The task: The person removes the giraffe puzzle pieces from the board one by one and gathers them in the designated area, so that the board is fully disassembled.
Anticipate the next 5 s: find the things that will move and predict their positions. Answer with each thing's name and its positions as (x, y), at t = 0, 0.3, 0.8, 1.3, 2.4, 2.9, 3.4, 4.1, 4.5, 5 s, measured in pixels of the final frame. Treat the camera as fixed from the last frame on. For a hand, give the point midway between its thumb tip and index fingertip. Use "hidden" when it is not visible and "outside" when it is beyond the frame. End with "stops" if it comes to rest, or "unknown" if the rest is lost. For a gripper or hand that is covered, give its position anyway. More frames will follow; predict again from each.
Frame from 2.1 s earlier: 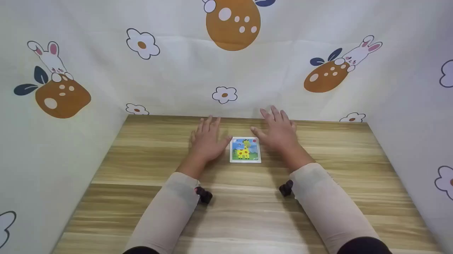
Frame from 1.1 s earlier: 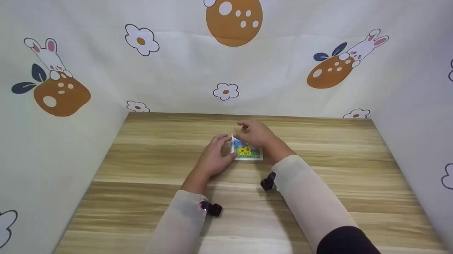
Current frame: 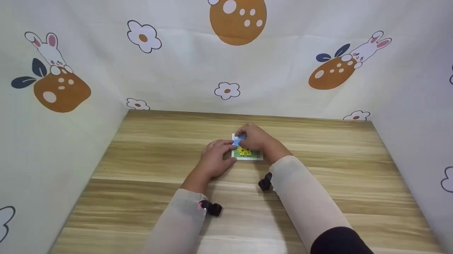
blue sky corner puzzle piece with white patch: (239, 140) (238, 140) (238, 141) (238, 140) (238, 140) (238, 140) (239, 140) (260, 130) (268, 133) (270, 135)
right hand: (235, 143) (235, 143) (235, 144) (235, 143) (236, 143) (236, 143) (237, 142) (259, 132) (267, 135) (271, 137)

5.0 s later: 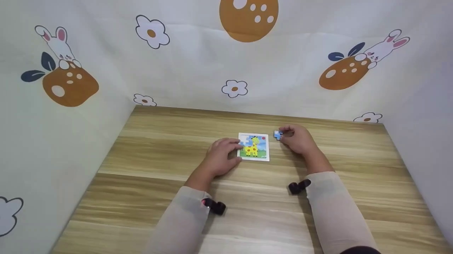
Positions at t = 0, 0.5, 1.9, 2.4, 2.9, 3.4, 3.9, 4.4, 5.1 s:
giraffe head puzzle piece: (254, 140) (254, 140) (253, 141) (254, 138) (254, 138) (270, 129) (289, 132) stops
right hand: (278, 137) (276, 136) (246, 145) (249, 141) (250, 141) (269, 131) (289, 133) (289, 137) (284, 135)

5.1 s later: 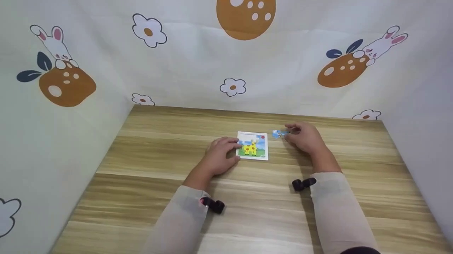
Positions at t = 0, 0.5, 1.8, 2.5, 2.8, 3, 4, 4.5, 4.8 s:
blue corner puzzle piece with red dot: (261, 138) (261, 138) (262, 139) (267, 134) (282, 132) (296, 130) (300, 135) stops
right hand: (283, 133) (260, 134) (256, 141) (266, 134) (281, 132) (295, 131) (299, 136) (272, 134) (253, 136)

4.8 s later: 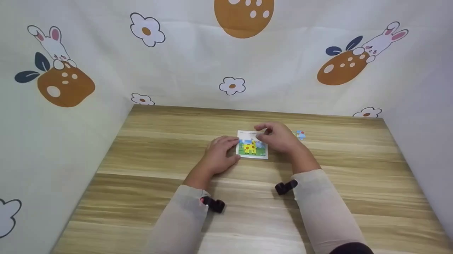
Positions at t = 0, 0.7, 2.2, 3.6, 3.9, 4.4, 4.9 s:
blue-green puzzle piece with giraffe rump: (244, 144) (244, 143) (257, 135) (278, 142) stops
right hand: (253, 134) (240, 146) (254, 136) (276, 144) (270, 140) (249, 143) (248, 146)

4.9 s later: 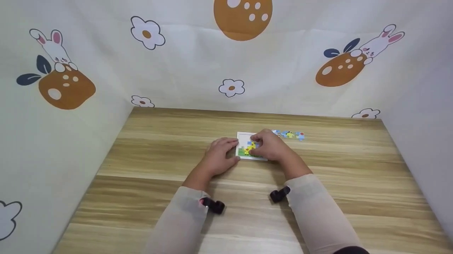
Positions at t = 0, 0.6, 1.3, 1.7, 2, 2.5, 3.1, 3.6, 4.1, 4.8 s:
yellow giraffe body puzzle piece: (251, 146) (251, 145) (253, 143) (271, 137) (288, 139) (289, 144) (287, 145) hidden hidden hidden
right hand: (248, 147) (247, 147) (251, 144) (272, 138) (287, 141) (288, 145) (287, 145) (264, 143) (258, 148) (256, 149)

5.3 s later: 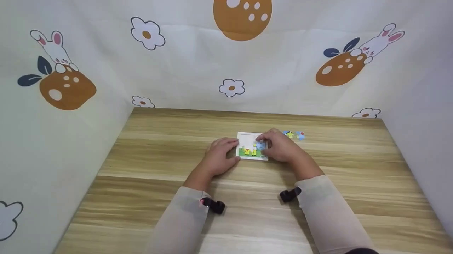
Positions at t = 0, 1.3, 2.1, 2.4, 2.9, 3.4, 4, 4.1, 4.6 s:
light blue and green edge puzzle piece: (260, 146) (264, 142) (302, 142) (302, 144) stops
right hand: (257, 149) (263, 143) (301, 143) (300, 145) (294, 138) (259, 138) (242, 145) (241, 148) (239, 154)

